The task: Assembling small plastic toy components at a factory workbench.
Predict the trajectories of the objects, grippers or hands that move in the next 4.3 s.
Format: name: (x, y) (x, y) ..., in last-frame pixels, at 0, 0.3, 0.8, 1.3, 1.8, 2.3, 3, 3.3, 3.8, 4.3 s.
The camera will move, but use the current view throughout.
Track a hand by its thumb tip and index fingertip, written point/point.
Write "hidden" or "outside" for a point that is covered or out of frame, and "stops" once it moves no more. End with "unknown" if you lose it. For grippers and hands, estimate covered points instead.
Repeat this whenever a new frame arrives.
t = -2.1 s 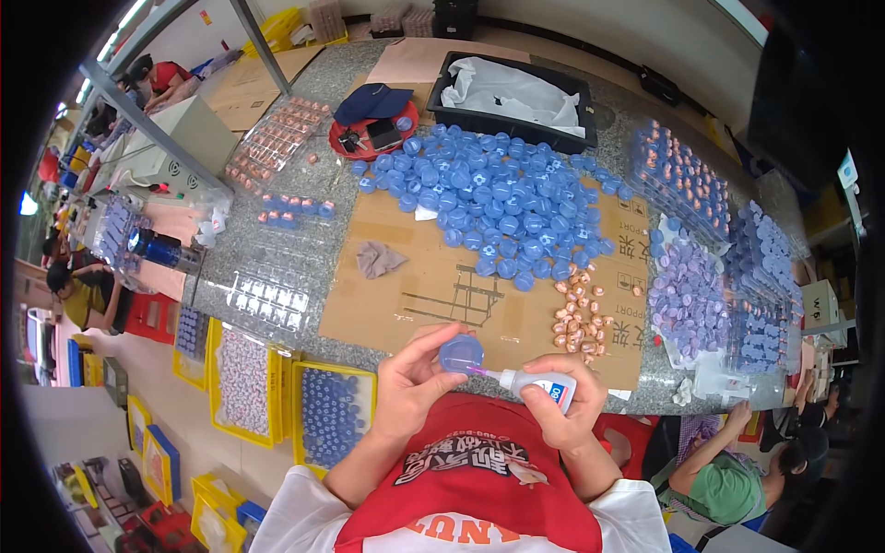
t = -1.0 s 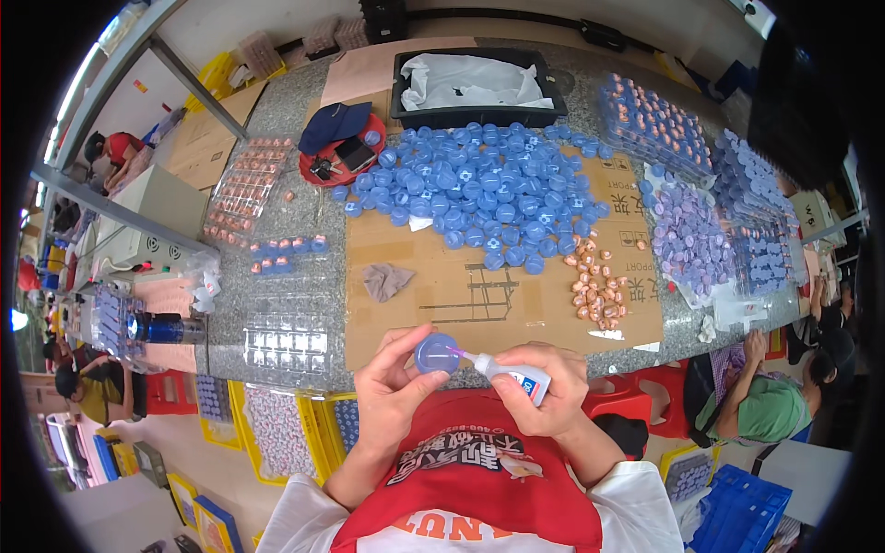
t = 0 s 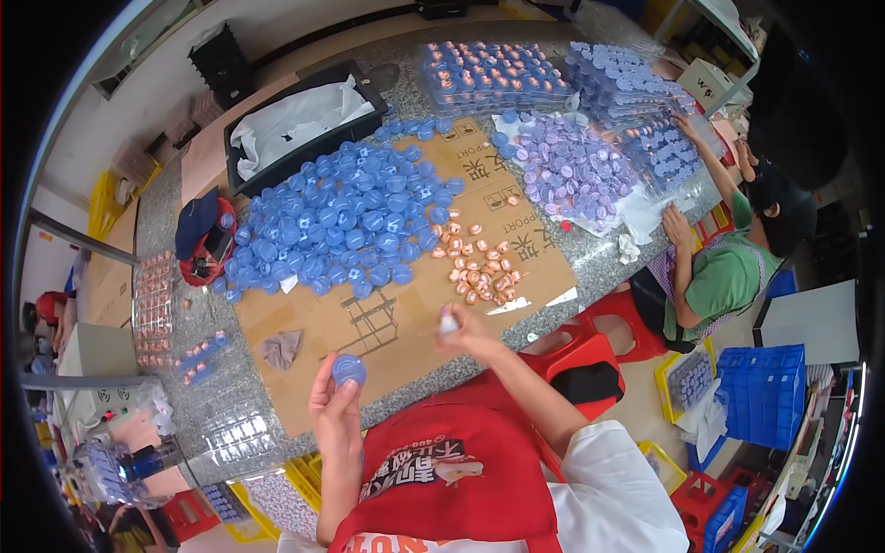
white glue bottle: (449, 322) (464, 290) (442, 312) (400, 362) (376, 428) (388, 384) (384, 377) (379, 386) (323, 377) (366, 374)
round blue plastic base: (348, 371) (375, 370) (360, 376) (348, 382) (331, 401) (351, 378) (360, 371) (349, 387) (246, 374) hidden
small orange toy figure: hidden hidden (424, 316) (357, 366) (327, 404) (346, 378) (362, 376) (353, 394) (240, 372) hidden
left hand: (351, 383)/(332, 355) (379, 380)/(361, 353) (364, 387)/(345, 361) (354, 395)/(329, 368) (338, 413)/(321, 387) (358, 393)/(340, 363) (365, 382)/(351, 351) (356, 397)/(339, 368) (237, 369)/(234, 366) (216, 342)/(205, 350)
right hand: (436, 334)/(433, 321) (453, 289)/(468, 276) (427, 316)/(436, 309) (369, 367)/(365, 359) (350, 410)/(332, 407) (366, 385)/(349, 371) (356, 398)/(353, 337) (345, 414)/(338, 361) (299, 395)/(306, 371) (339, 385)/(342, 369)

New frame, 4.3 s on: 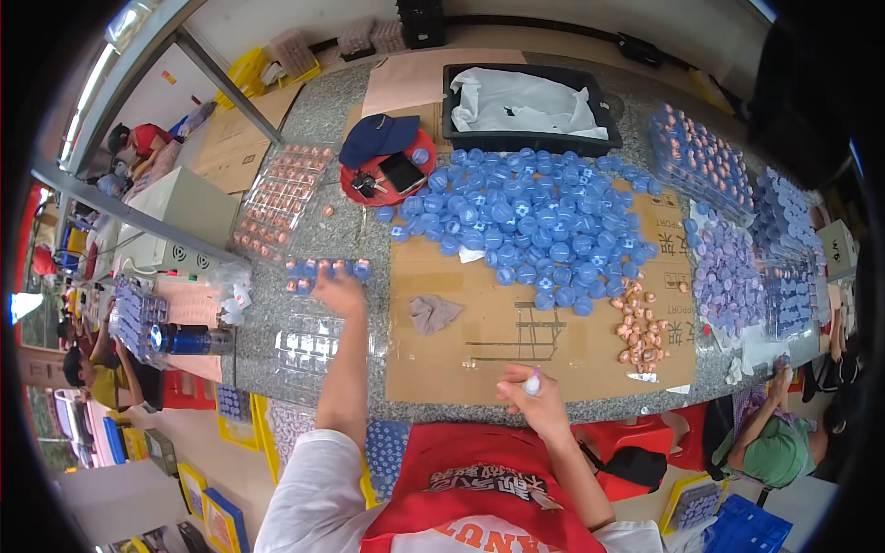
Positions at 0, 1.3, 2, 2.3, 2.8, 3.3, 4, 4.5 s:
white glue bottle: (531, 386) (583, 388) (567, 435) (570, 459) (610, 443) (655, 428) (648, 440) (596, 389)
round blue plastic base: hidden (428, 272) (473, 402) (488, 409) (528, 412) (572, 406) (555, 404) (500, 375)
left hand: (343, 267)/(325, 268) (407, 269)/(419, 264) (481, 425)/(472, 370) (491, 433)/(484, 382) (531, 434)/(525, 387) (578, 426)/(563, 385) (561, 424)/(546, 387) (504, 390)/(493, 356)
right hand: (502, 386)/(504, 369) (569, 400)/(579, 374) (545, 437)/(566, 411) (545, 460)/(562, 440) (585, 445)/(598, 425) (630, 430)/(645, 411) (626, 435)/(643, 421) (588, 392)/(586, 377)

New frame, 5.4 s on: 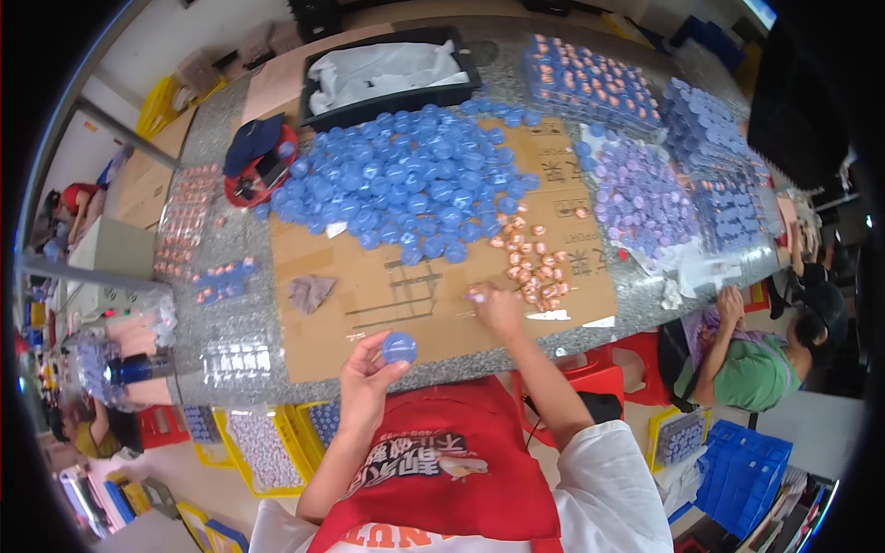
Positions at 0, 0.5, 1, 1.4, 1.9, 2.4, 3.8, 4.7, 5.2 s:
white glue bottle: (480, 299) (413, 383) (404, 368) (460, 353) (437, 344) (393, 355) (498, 338) (458, 316) (431, 364)
round blue plastic base: (398, 348) (359, 352) (357, 342) (388, 343) (398, 342) (332, 361) (235, 294) (247, 285) (247, 285)
round blue plastic base: hidden hidden hidden hidden hidden hidden hidden (370, 273) (353, 341)
small orange toy figure: (472, 294) (359, 351) (357, 342) (382, 344) (396, 344) (336, 368) (232, 293) (245, 284) (245, 284)
left hand: (405, 364)/(389, 332) (388, 358)/(372, 325) (384, 351)/(374, 317) (385, 336)/(406, 316) (407, 339)/(407, 314) (368, 353)/(365, 325) (244, 285)/(244, 294) (362, 281)/(362, 266) (362, 364)/(341, 315)
right hand: (477, 301)/(482, 292) (396, 360)/(389, 346) (396, 350)/(387, 339) (417, 353)/(435, 315) (394, 363)/(409, 319) (352, 364)/(356, 334) (469, 335)/(473, 321) (443, 328)/(458, 298) (406, 374)/(409, 345)

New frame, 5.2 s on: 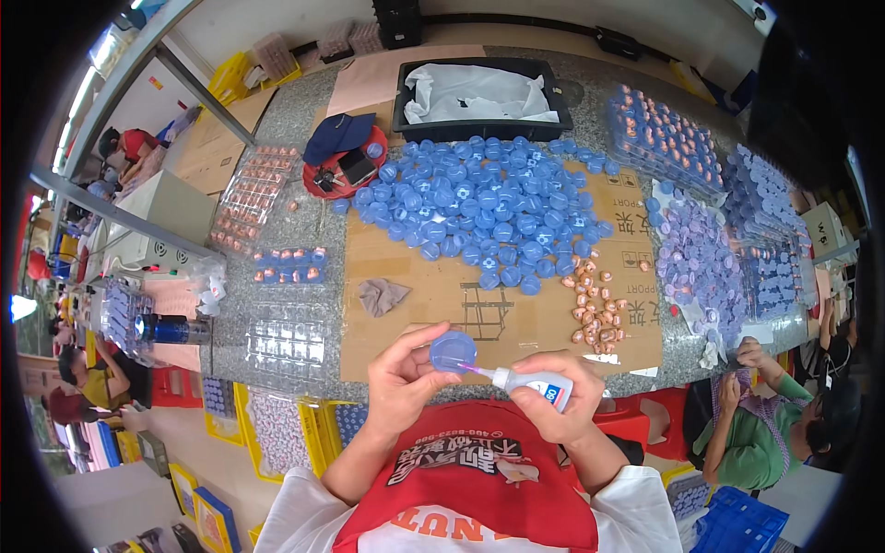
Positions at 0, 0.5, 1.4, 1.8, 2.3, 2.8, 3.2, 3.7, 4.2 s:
white glue bottle: (536, 386) (525, 381) (531, 393) (518, 359) (567, 312) (532, 381) (505, 400) (523, 387) (538, 374)
round blue plastic base: (452, 354) (448, 358) (437, 351) (420, 337) (452, 348) (483, 353) (461, 357) hidden hidden
left hand: (455, 377)/(446, 327) (454, 378)/(446, 333) (446, 372)/(429, 331) (447, 354)/(430, 320) (472, 363)/(463, 332) (488, 369)/(479, 333) (477, 378)/(478, 348) (525, 369)/(527, 343) (534, 371)/(525, 349)
right hand: (511, 392)/(521, 367) (502, 384)/(509, 364) (511, 387)/(518, 372) (509, 370)/(508, 345) (571, 311)/(574, 310) (509, 362)/(511, 352) (497, 384)/(491, 374) (506, 384)/(508, 369) (532, 375)/(537, 372)

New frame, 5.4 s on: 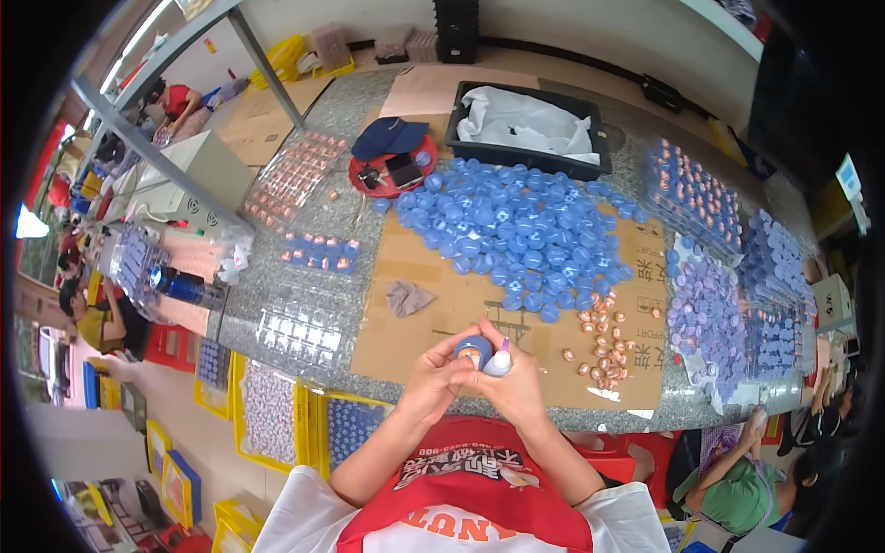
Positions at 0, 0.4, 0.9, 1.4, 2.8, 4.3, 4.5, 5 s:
white glue bottle: (498, 362) (474, 350) (435, 344) (463, 339) (562, 401) (548, 420) (535, 406) (555, 349)
round blue plastic base: (473, 351) (433, 333) (388, 330) hidden (284, 274) stops
round blue plastic base: hidden hidden hidden hidden (482, 361) (468, 364) (457, 358) (492, 376)
small orange toy figure: (470, 357) (427, 338) (381, 331) hidden (281, 272) stops
left hand: (472, 363)/(476, 336) (453, 349)/(453, 324) (416, 348)/(422, 331) (277, 276)/(278, 277) (477, 380)/(471, 335) (465, 386)/(451, 347) (458, 377)/(448, 343) (489, 389)/(485, 359)
right hand: (457, 371)/(480, 321) (433, 357)/(455, 311) (402, 346)/(417, 324) (435, 342)/(450, 330) (545, 402)/(556, 377) (526, 410)/(540, 396) (524, 402)/(530, 383) (560, 352)/(569, 344)

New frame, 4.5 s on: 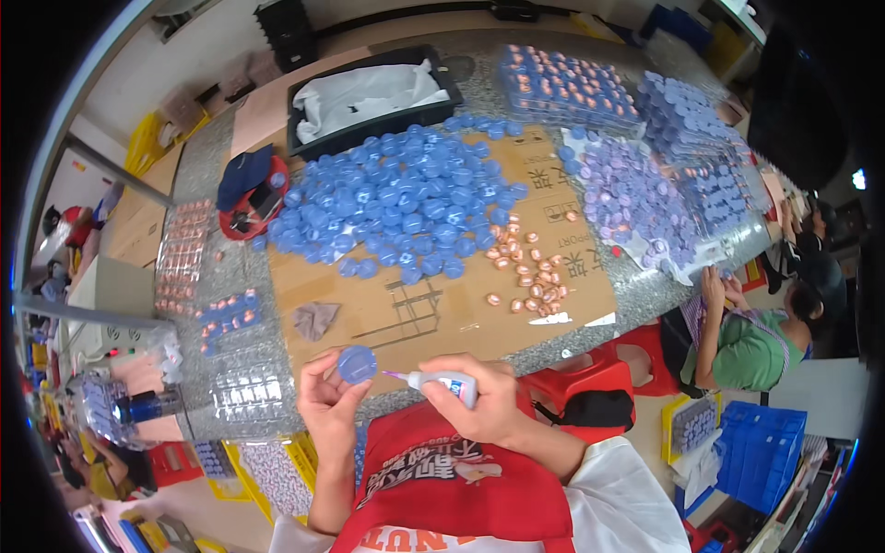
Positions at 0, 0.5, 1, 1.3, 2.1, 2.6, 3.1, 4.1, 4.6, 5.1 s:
white glue bottle: (445, 386) (483, 298) (468, 320) (439, 367) (435, 374) (460, 379) (455, 370) (414, 368) (449, 329) (452, 384)
round blue plastic base: (357, 365) (414, 360) (391, 367) (370, 367) (352, 383) (423, 374) (409, 369) (213, 341) stops
round blue plastic base: (350, 268) (350, 268) (350, 268) (350, 268) (350, 268) (350, 268) (350, 268) (350, 268) (361, 299) (378, 355)
small orange toy figure: (494, 299) (476, 305) (459, 312) (379, 365) (352, 379) (423, 379) (414, 374) (209, 341) stops
left hand: (366, 383)/(338, 356) (410, 378)/(394, 350) (400, 382)/(386, 349) (395, 378)/(376, 343) (358, 376)/(372, 354) (433, 378)/(424, 345) (430, 375)/(420, 343) (288, 294)/(282, 283) (363, 300)/(355, 282) (386, 375)/(356, 337)
right hand: (432, 386)/(428, 364) (490, 299)/(495, 287) (461, 314)/(467, 310) (407, 361)/(405, 350) (394, 384)/(397, 350) (422, 404)/(434, 342) (418, 387)/(417, 347) (390, 378)/(396, 355) (439, 344)/(446, 318) (435, 387)/(435, 362)

